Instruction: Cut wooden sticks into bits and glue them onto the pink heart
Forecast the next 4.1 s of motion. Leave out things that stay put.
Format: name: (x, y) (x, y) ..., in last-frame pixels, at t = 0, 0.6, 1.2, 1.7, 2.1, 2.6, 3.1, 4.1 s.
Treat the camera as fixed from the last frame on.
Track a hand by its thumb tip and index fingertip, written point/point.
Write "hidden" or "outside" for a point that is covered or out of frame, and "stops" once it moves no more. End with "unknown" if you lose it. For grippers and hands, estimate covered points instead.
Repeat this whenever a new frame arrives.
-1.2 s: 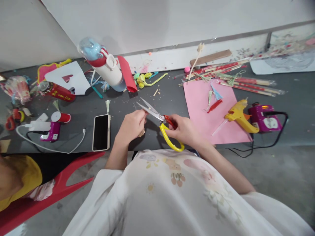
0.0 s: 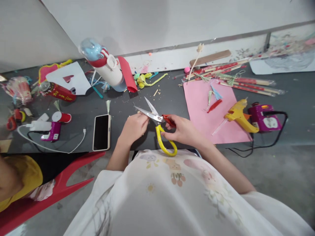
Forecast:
left hand: (146, 119)/(148, 122) (145, 116)/(145, 123) (148, 117)/(147, 124) (147, 115)/(146, 124) (150, 117)/(149, 127) (147, 114)/(148, 116) (152, 112)/(150, 114) (151, 110)/(152, 117)
right hand: (163, 133)/(164, 122) (162, 134)/(168, 130) (164, 133)/(167, 127) (163, 133)/(170, 130) (162, 134)/(166, 125) (163, 132)/(164, 130) (164, 129)/(168, 130) (165, 129)/(170, 126)

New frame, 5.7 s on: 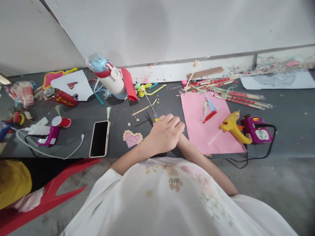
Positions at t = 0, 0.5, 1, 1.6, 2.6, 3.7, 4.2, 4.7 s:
scissors with yellow and red handles: hidden hidden (149, 111) (162, 125) (161, 125) hidden hidden hidden
long wooden stick: hidden hidden (138, 111) (147, 115) (148, 117) hidden hidden hidden
left hand: (180, 131)/(179, 130) (178, 131)/(178, 130) (160, 126)/(161, 126) (145, 119)/(146, 125) (145, 120)/(144, 128) (185, 121)/(175, 128) (186, 120)/(176, 126) (168, 110)/(162, 119)

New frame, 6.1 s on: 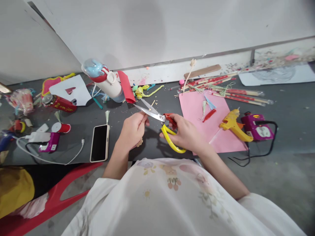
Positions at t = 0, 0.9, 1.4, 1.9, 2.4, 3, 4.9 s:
left hand: (146, 117)/(147, 125) (175, 122)/(172, 125) (193, 126)/(187, 129) (189, 125)/(185, 130) (153, 111)/(155, 114) (148, 115)/(149, 117) (188, 123)/(180, 126)

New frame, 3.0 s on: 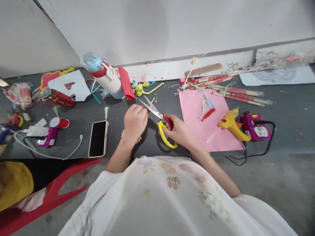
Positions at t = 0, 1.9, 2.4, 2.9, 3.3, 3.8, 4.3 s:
long wooden stick: (151, 104) hidden hidden hidden (150, 110) hidden hidden
left hand: (147, 111)/(148, 114) (186, 120)/(179, 123) (189, 123)/(180, 129) (167, 116)/(163, 123) (148, 115)/(149, 112) (145, 120)/(148, 126) (146, 121)/(147, 128)

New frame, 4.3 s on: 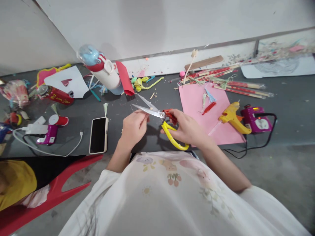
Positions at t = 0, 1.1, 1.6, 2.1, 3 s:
scissors with yellow and red handles: (163, 117) (157, 111) hidden hidden (163, 116)
left hand: (146, 116)/(147, 123) (185, 124)/(177, 130) (181, 125)/(176, 132) (164, 117)/(154, 131) (146, 116)/(146, 124)
right hand: (163, 130)/(167, 119) (176, 117)/(165, 132) unknown

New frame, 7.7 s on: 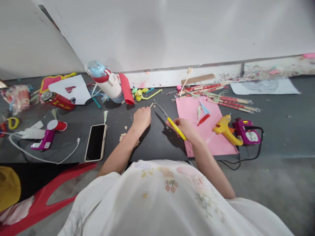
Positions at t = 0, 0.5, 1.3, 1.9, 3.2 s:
scissors with yellow and red handles: (168, 118) (178, 118) (184, 118) (181, 117) (175, 120)
long wooden stick: (151, 106) (161, 91) (163, 88) (159, 91) (145, 111)
left hand: (148, 112)/(147, 113) (161, 98)/(157, 98) (161, 90)/(160, 90) (161, 89)/(160, 90) (146, 112)/(146, 113)
right hand: (165, 122)/(173, 128) (175, 122)/(183, 129) (181, 122)/(189, 129) (178, 120)/(186, 127) (172, 125)/(181, 130)

